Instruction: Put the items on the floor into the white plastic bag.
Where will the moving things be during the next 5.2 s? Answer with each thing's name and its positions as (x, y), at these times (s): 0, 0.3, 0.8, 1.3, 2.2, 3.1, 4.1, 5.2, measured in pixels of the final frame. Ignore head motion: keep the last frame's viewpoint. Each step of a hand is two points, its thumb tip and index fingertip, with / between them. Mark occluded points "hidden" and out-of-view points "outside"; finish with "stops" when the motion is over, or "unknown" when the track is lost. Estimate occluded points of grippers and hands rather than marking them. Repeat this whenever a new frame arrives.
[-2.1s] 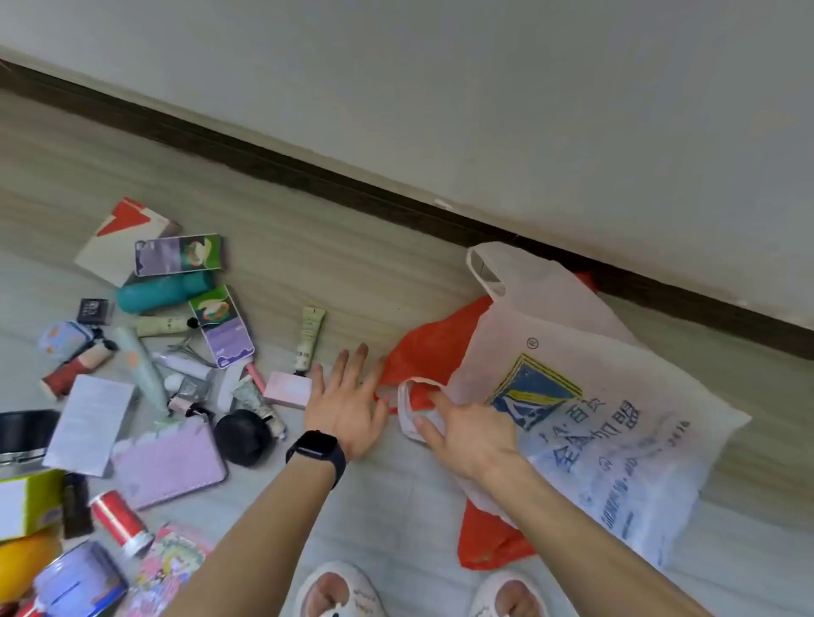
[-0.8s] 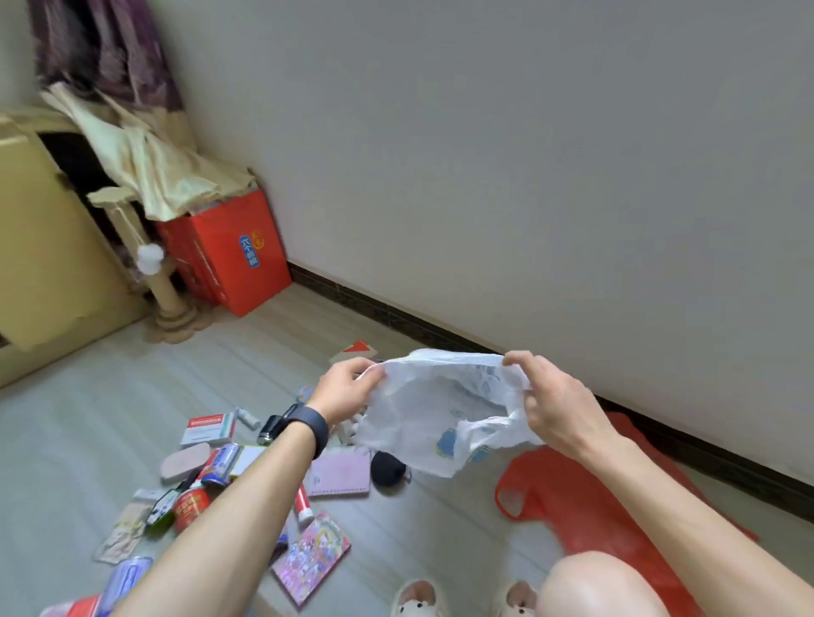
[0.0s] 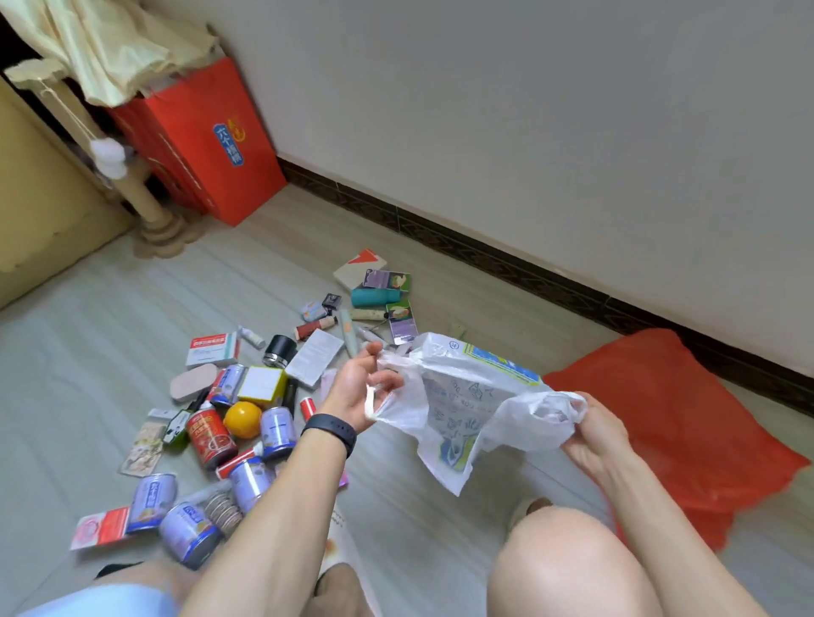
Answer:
white plastic bag: (471, 405) (477, 429) (472, 399) (493, 404) (514, 391) (538, 426) (536, 417) (536, 417)
left hand: (384, 365)/(379, 348) (428, 379)/(435, 382) (429, 393)/(428, 337) (353, 384)/(385, 331) (467, 377)/(470, 353) (494, 425)/(512, 371) (460, 381)/(480, 352) (272, 468)/(233, 479)
right hand: (557, 420)/(551, 413) (573, 411)/(567, 410) (539, 457)/(528, 393) (613, 430)/(593, 382) (534, 379)/(537, 353) (541, 482)/(526, 419) (520, 382)/(521, 364) (267, 462)/(290, 429)

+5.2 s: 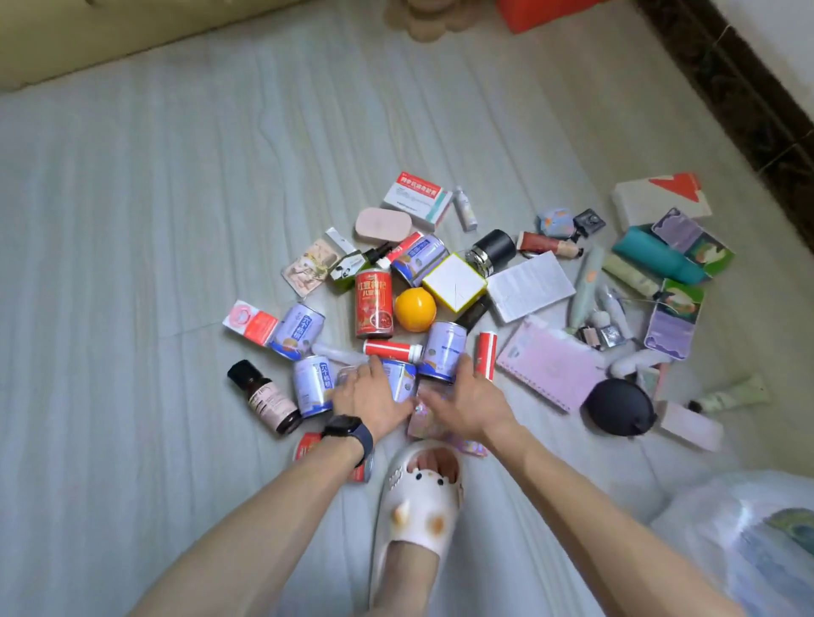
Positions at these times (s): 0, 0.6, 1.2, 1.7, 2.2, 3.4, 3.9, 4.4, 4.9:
white plastic bag: (744, 541) (744, 541) (744, 541) (744, 541) (739, 562) (762, 558) stops
blue drink can: (443, 350) (496, 366) outside outside outside stops
blue drink can: (398, 379) (418, 378) outside (809, 544) (775, 528) stops
blue drink can: (296, 331) (296, 331) (296, 331) (296, 331) (296, 331) (296, 331) (296, 331) (309, 322) (310, 355)
blue drink can: (314, 384) (314, 384) (314, 384) (314, 384) (314, 384) (314, 384) (314, 384) (307, 372) (370, 383)
left hand: (420, 393)/(375, 366) (445, 381)/(425, 374) outside outside (746, 557)/outside (248, 367)/(245, 297) (270, 395)/(269, 359) (316, 334)/(300, 301) (326, 378)/(312, 334)
right hand: (423, 391)/(459, 363) (484, 407)/(499, 319) outside outside outside (400, 475)/(377, 334) (327, 413)/(337, 381) (302, 390)/(328, 370) (345, 417)/(381, 360)

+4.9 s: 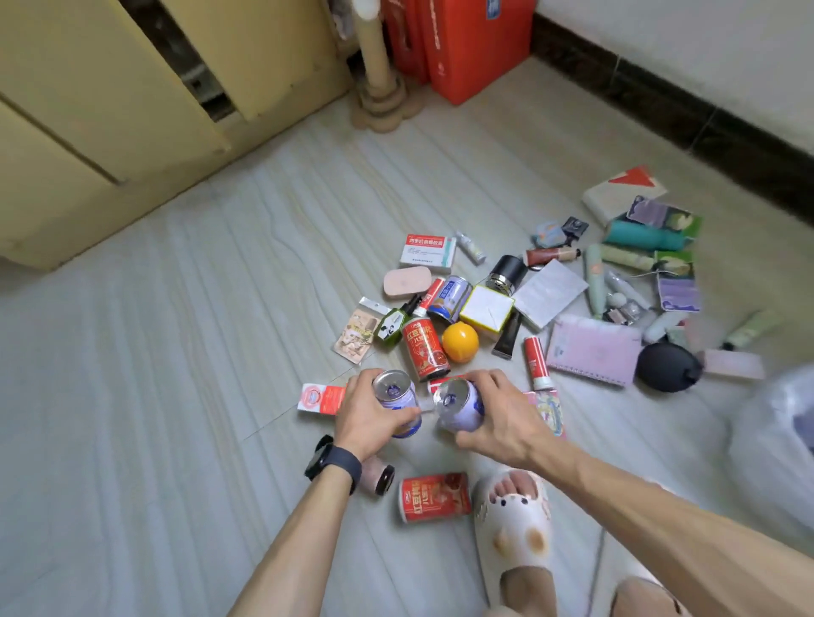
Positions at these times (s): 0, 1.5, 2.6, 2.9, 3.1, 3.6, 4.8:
blue drink can: (397, 401) outside outside stops
blue drink can: (459, 405) outside outside stops
red can with white lid: (426, 347) (426, 347) (426, 347) (426, 347) (426, 347) (426, 347) (497, 320)
yellow and white box: (486, 310) (486, 310) (486, 310) (486, 310) (486, 310) (486, 310) (692, 305)
left hand: (419, 414)/(393, 382) outside outside (788, 402)/(813, 325) (636, 325)/(641, 245) (437, 364)/(412, 341) (516, 343)/(506, 286)
right hand: (452, 437)/(460, 384) outside outside outside outside/(811, 325) (571, 357)/(538, 324) (727, 307)/(702, 302)

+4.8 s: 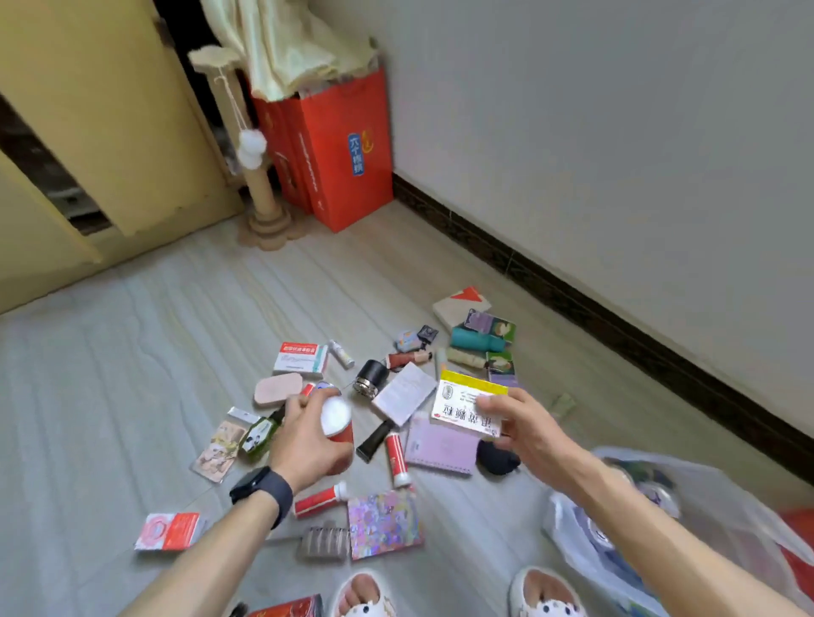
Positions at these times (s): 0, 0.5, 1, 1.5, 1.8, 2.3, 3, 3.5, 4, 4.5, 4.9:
white plastic bag: (668, 528) (668, 528) (668, 528) (668, 528) (668, 528) (666, 536) (656, 533) (631, 522) stops
red can with white lid: (336, 426) (619, 476) (651, 505) (683, 554) (718, 581) (722, 554) (698, 564) (690, 573) (698, 580) stops
yellow and white box: (469, 403) (717, 590) (701, 523) stops
left hand: (349, 447)/(341, 395) (633, 509)/(642, 448) (668, 533)/(669, 473) (686, 585)/(710, 486) (726, 603)/(722, 509) (573, 518)/(584, 473) (607, 496)/(624, 466) (605, 529)/(615, 479) (462, 416)/(466, 380) (309, 481)/(295, 446) (342, 448)/(307, 427)
right hand: (476, 407)/(482, 399) (729, 594)/(728, 594) (727, 573)/(712, 523) (703, 562)/(689, 538) (730, 589)/(740, 565) (721, 564)/(752, 547) (702, 580)/(728, 551) (688, 571)/(704, 539) (540, 416)/(520, 393) (382, 466)/(367, 447) (338, 418)/(314, 389)

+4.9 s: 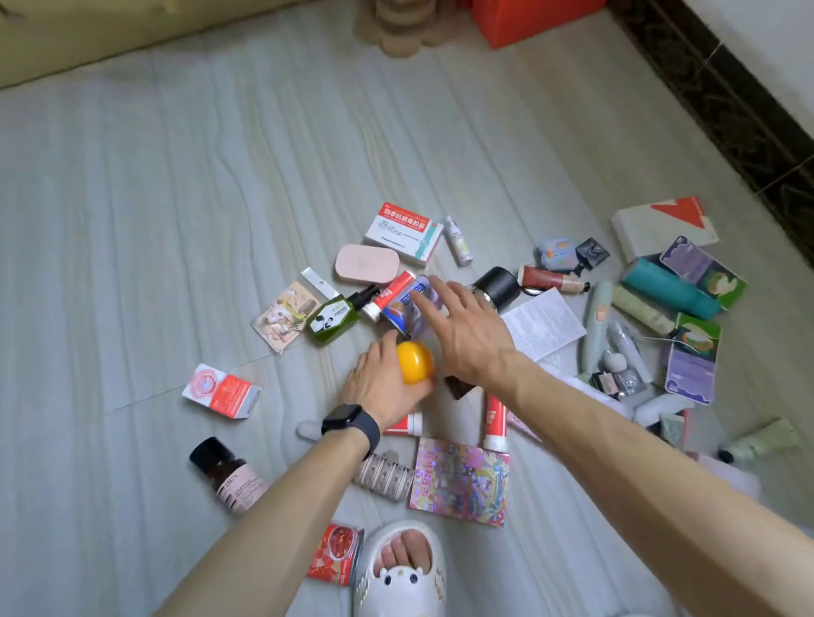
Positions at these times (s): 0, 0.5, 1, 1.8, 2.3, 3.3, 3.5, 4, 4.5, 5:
blue drink can: (412, 307) (432, 346) outside outside outside hidden hidden hidden outside outside
orange fruit: (412, 363) (381, 377) (766, 539) outside outside outside stops
pink spiral notebook: (571, 419) (571, 419) (571, 419) (571, 419) (571, 419) (571, 419) (571, 419) (553, 414) (724, 511) outside
flat white box: (543, 326) (543, 326) (543, 326) (543, 326) (543, 326) (543, 326) (543, 326) (548, 321) (591, 353) outside
left hand: (434, 380)/(395, 332) (398, 393)/(374, 351) outside outside outside (465, 490)/(463, 406) (463, 447)/(463, 390) (537, 360)/(538, 311) (597, 405)/(569, 333) outside
right hand: (440, 340)/(418, 289) (462, 380)/(457, 338) outside outside outside (738, 538)/(709, 449) (625, 464)/(605, 405) (559, 419)/(566, 375) (743, 487)/(738, 463) outside

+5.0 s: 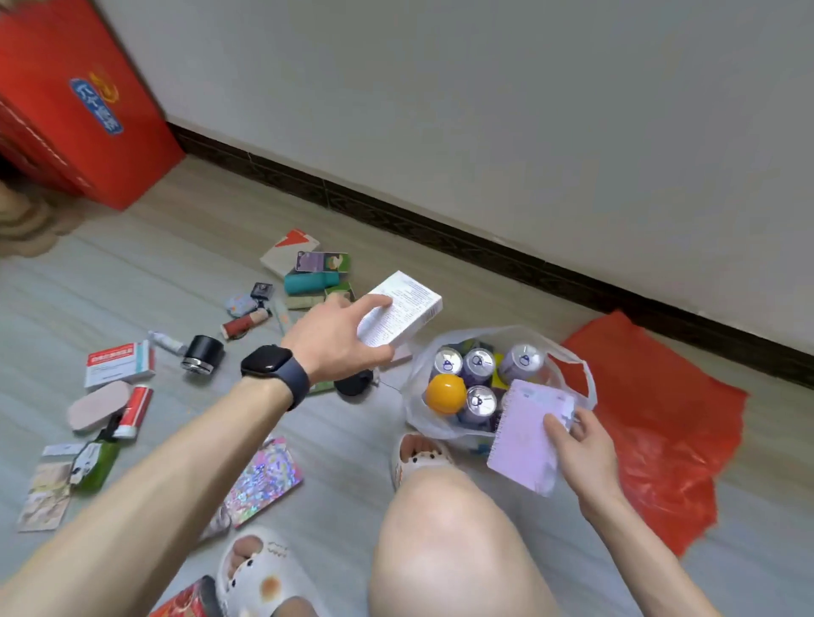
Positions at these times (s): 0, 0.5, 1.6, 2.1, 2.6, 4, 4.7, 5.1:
white plastic bag: (490, 385) (490, 385) (497, 387) (504, 388) (510, 385) (502, 367) (491, 377) (505, 375)
pink spiral notebook: (530, 434) (484, 373) stops
flat white box: (399, 310) (434, 342) (494, 390) (493, 397) (477, 420) hidden (471, 416) hidden
left hand: (395, 347)/(391, 296) (434, 374)/(424, 330) (430, 393)/(429, 373) (442, 393)/(449, 364) (436, 388)/(452, 363) (455, 364)/(462, 349) (437, 410)/(463, 334) (432, 364)/(442, 304)
right hand: (550, 420)/(550, 410) (510, 377)/(503, 356) (517, 403)/(513, 377) (513, 410)/(505, 385) (505, 416)/(495, 396) (540, 357)/(544, 360) (554, 407)/(571, 328) (501, 378)/(507, 310)

